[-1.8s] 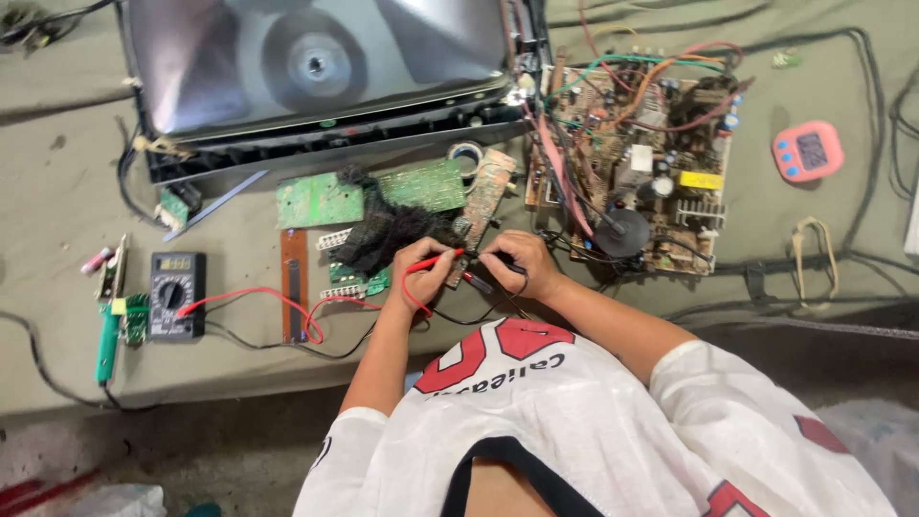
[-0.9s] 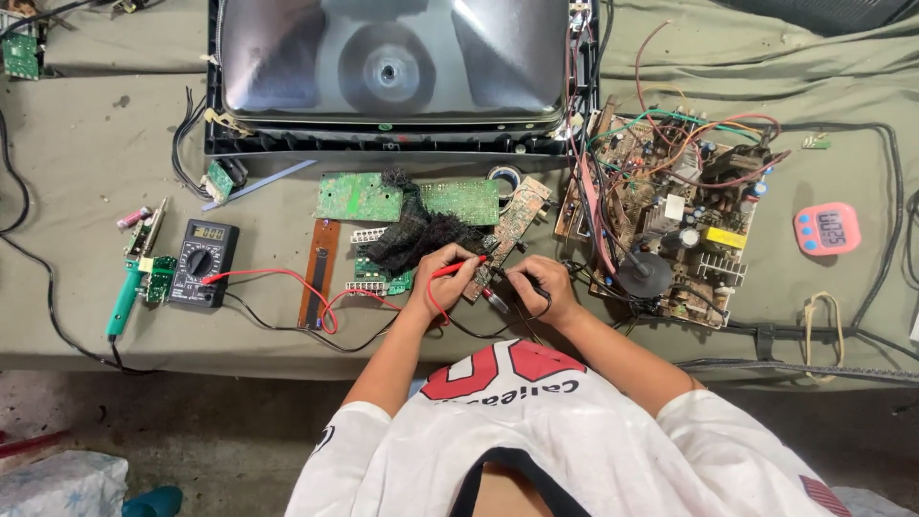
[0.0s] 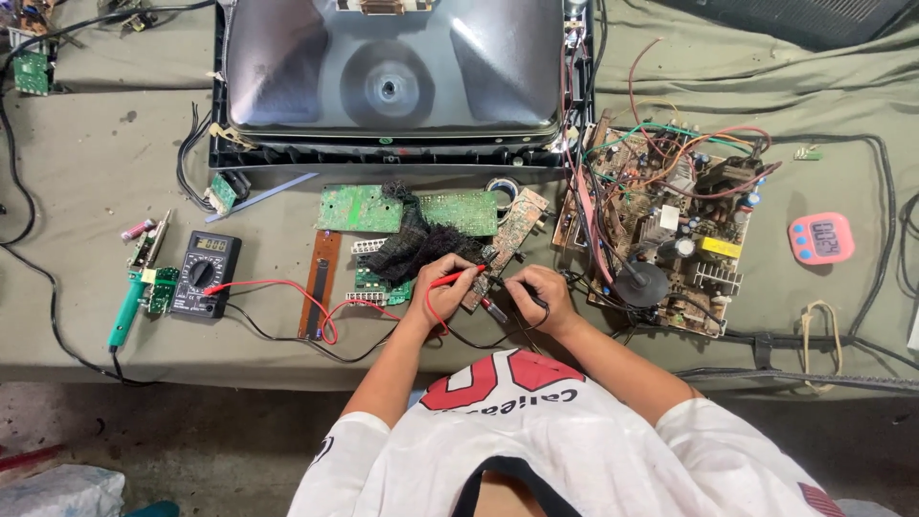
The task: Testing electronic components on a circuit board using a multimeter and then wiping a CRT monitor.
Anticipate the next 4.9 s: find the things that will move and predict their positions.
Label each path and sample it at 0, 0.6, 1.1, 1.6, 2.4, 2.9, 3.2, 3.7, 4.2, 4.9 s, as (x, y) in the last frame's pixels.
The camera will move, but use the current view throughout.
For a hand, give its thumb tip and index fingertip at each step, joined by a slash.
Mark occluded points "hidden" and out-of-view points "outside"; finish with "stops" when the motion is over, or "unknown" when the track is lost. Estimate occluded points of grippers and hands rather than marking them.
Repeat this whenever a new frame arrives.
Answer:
right hand: (507, 277)/(510, 288) (510, 274)/(512, 287) (519, 269)/(518, 286) stops

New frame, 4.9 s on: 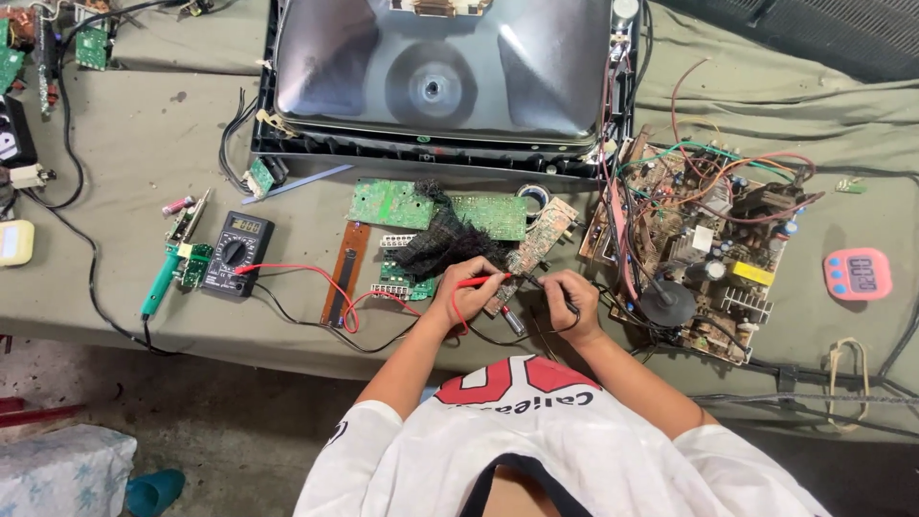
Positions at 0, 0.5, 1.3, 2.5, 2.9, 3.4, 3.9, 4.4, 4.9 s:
red multimeter probe: (484, 279) (484, 278) (482, 276) (487, 275) (489, 278) (495, 275) (500, 274) (426, 295) (413, 278)
left hand: (500, 275)/(500, 275) (500, 273)/(501, 273) (495, 271)/(496, 273) (495, 270)/(498, 272) (499, 272)/(500, 273) (499, 273)/(501, 271) (493, 269)/(496, 267) (449, 284)/(447, 280) (418, 271)/(431, 261)
right hand: (550, 277)/(539, 286) (541, 280)/(537, 291) (542, 278)/(539, 291) (545, 280)/(540, 296) (543, 277)/(540, 294) (541, 277)/(537, 288) (526, 292)/(531, 286) stops

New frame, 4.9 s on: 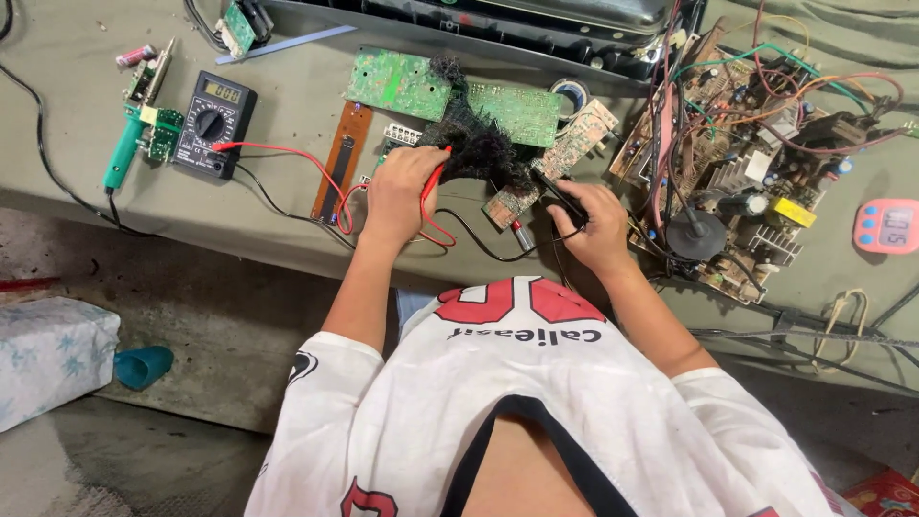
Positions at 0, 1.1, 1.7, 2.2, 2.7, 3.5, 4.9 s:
red multimeter probe: (435, 172) (469, 185) stops
black multimeter probe: (560, 197) (554, 201) (552, 202) (548, 204) stops
black frayed cloth: (474, 141) (488, 143) (507, 107) outside outside outside outside
left hand: (429, 169)/(445, 158) (475, 148)/(472, 143) (488, 99)/(495, 88) outside outside outside outside
right hand: (551, 204)/(558, 183) (547, 209)/(548, 193) (545, 208)/(546, 191) (543, 210)/(545, 195) (543, 211)/(543, 196) (542, 213)/(543, 195) (531, 230)/(542, 192)

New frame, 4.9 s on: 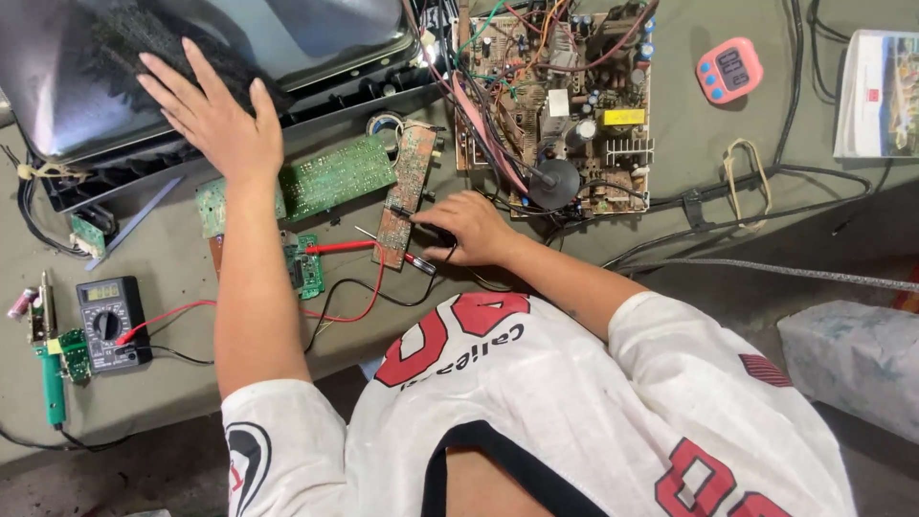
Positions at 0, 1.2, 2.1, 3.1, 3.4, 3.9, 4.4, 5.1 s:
black frayed cloth: (165, 55) (58, 74) (58, 55) (276, 11) outside outside outside outside
left hand: (251, 76)/(183, 43) (123, 73)/(45, 56) (125, 40)/(45, 12) (345, 74)/(313, 7) (314, 47)/outside (307, 40)/outside (193, 49)/(189, 35) (124, 34)/(56, 7)
right hand: (423, 255)/(412, 219) (422, 244)/(412, 221) (455, 266)/(405, 232) (294, 125)/(280, 75) (229, 83)/outside (241, 94)/outside (230, 36)/outside outside

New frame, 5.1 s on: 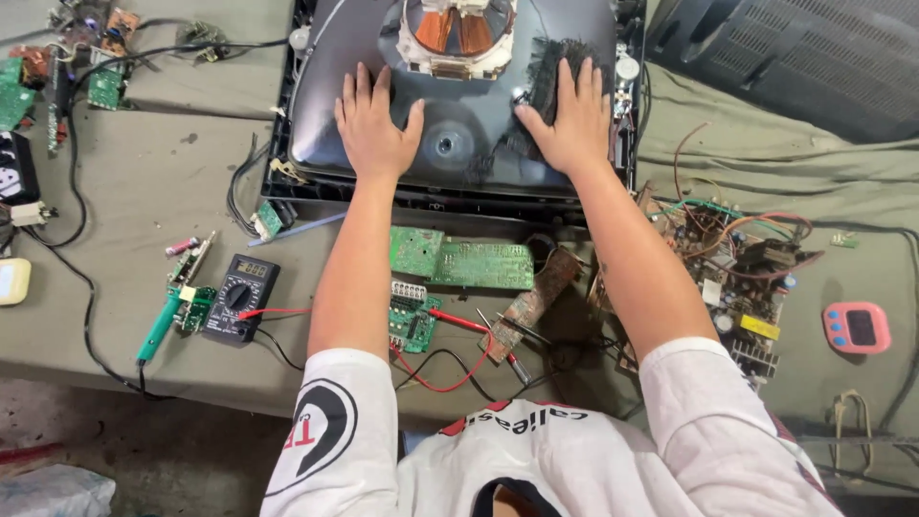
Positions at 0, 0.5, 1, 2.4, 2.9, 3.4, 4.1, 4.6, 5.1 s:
black frayed cloth: (557, 89) (556, 113) (549, 83) (534, 101) (544, 104) (551, 93) (570, 110) (574, 126) (578, 143)
right hand: (518, 106)/(565, 59) (508, 146)/(558, 80) (522, 80)/(556, 32) (494, 98)/(552, 44) (491, 122)/(547, 60) (512, 95)/(560, 45) (522, 119)/(567, 69) unknown

